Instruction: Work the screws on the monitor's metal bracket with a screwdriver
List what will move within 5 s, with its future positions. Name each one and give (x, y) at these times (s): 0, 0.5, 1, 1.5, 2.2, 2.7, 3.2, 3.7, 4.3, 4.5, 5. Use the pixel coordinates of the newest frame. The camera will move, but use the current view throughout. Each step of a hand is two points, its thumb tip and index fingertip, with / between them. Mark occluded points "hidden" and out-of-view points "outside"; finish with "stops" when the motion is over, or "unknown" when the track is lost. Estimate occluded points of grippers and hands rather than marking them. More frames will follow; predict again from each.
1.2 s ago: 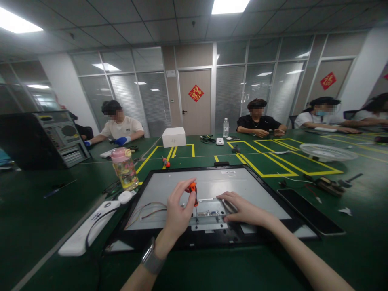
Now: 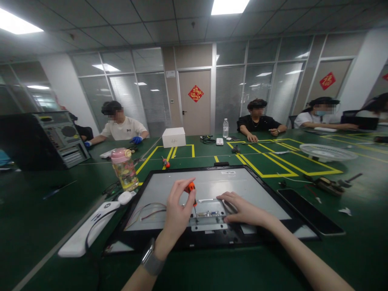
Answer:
left hand: (192, 190)/(195, 180) (192, 191)/(196, 179) (193, 191)/(196, 178) (193, 190)/(192, 176) (190, 190)/(193, 177) (189, 190)/(192, 177) (188, 191)/(193, 177) (189, 188)/(191, 175) stops
right hand: (225, 222)/(215, 199) (225, 222)/(216, 199) (225, 222)/(215, 198) (225, 222)/(215, 199) (276, 192)/(287, 186) (289, 198)/(304, 196) unknown

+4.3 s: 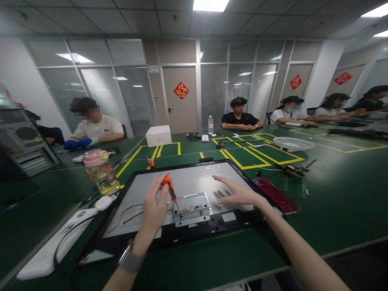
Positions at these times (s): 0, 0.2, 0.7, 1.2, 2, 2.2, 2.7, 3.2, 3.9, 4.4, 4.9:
orange and black screwdriver: (173, 195) (173, 195) (173, 196) (173, 197) (174, 196) (171, 194) (183, 193) (187, 195) (191, 198) (192, 197) (197, 192)
left hand: (167, 184)/(170, 174) (168, 185)/(171, 174) (170, 185)/(172, 175) (170, 185)/(172, 175) (173, 187)/(175, 175) (170, 185)/(170, 174) (182, 187)/(177, 178) (186, 190)/(183, 180) (189, 195)/(189, 185) (189, 193)/(191, 182) (198, 180)/(204, 172)
right hand: (219, 204)/(213, 179) (213, 208)/(204, 185) (209, 216)/(201, 193) stops

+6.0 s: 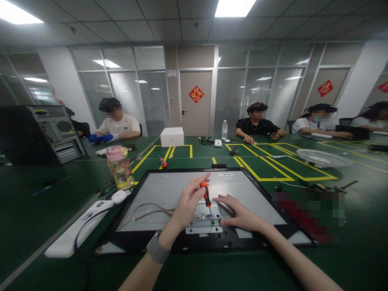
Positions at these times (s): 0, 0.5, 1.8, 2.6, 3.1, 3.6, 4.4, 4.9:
orange and black screwdriver: (207, 199) (206, 200) (203, 200) (203, 200) (206, 199) (207, 199) (147, 193) (141, 204)
left hand: (207, 188)/(212, 179) (209, 191)/(211, 180) (205, 191)/(206, 183) (207, 194)/(208, 182) (207, 200)/(210, 178) (208, 201)/(209, 182) (149, 193)/(157, 186) (186, 223)/(190, 196)

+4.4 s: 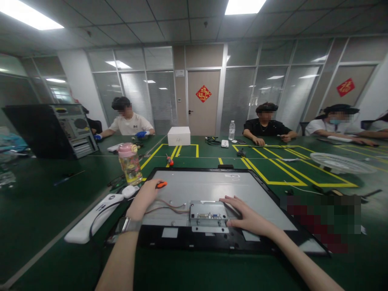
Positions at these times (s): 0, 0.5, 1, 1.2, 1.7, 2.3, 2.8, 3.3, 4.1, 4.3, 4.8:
orange and black screwdriver: (155, 189) (149, 199) (149, 199) (149, 199) (149, 199) (165, 183) (189, 189) (194, 192) (194, 196) (192, 199) (196, 196)
left hand: (156, 189)/(163, 183) (192, 221)/(196, 195) (195, 223)/(201, 202) (195, 224)/(201, 203) (194, 214)/(198, 199) (167, 182)/(169, 177) (192, 181)/(184, 168) (198, 187)/(192, 172) (193, 186)/(198, 177) (195, 187)/(196, 180) (194, 185)/(199, 180)

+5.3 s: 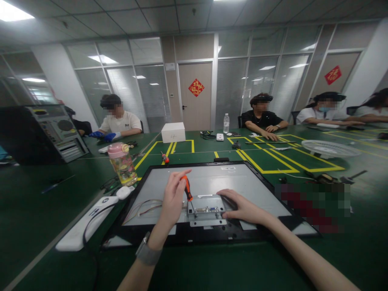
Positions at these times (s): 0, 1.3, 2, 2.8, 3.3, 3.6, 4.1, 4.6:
left hand: (186, 180)/(190, 172) (189, 182)/(194, 172) (189, 181)/(193, 171) (190, 182)/(193, 173) (185, 181)/(189, 169) (191, 186)/(192, 172) (193, 187)/(194, 171) (192, 184)/(187, 171)

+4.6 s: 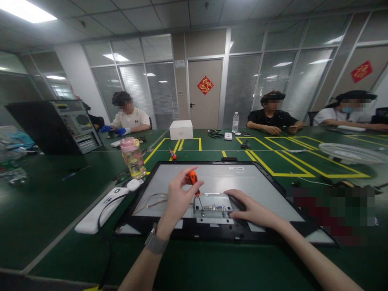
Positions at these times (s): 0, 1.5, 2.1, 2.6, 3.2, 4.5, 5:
orange and black screwdriver: (196, 189) (160, 196) stops
silver metal monitor bracket: (213, 209) (214, 208) (214, 208) (214, 204) (214, 201) (214, 206) (214, 209)
left hand: (200, 181)/(196, 167) (198, 215)/(204, 195) (198, 215)/(204, 196) (198, 211)/(204, 192) (200, 205)/(205, 187) (197, 212)/(207, 194) (199, 214)/(205, 200)
right hand: (230, 215)/(223, 194) (230, 215)/(222, 195) (230, 214)/(222, 195) (229, 209)/(223, 193) (228, 204)/(223, 186) (234, 213)/(228, 193) (233, 214)/(227, 197)

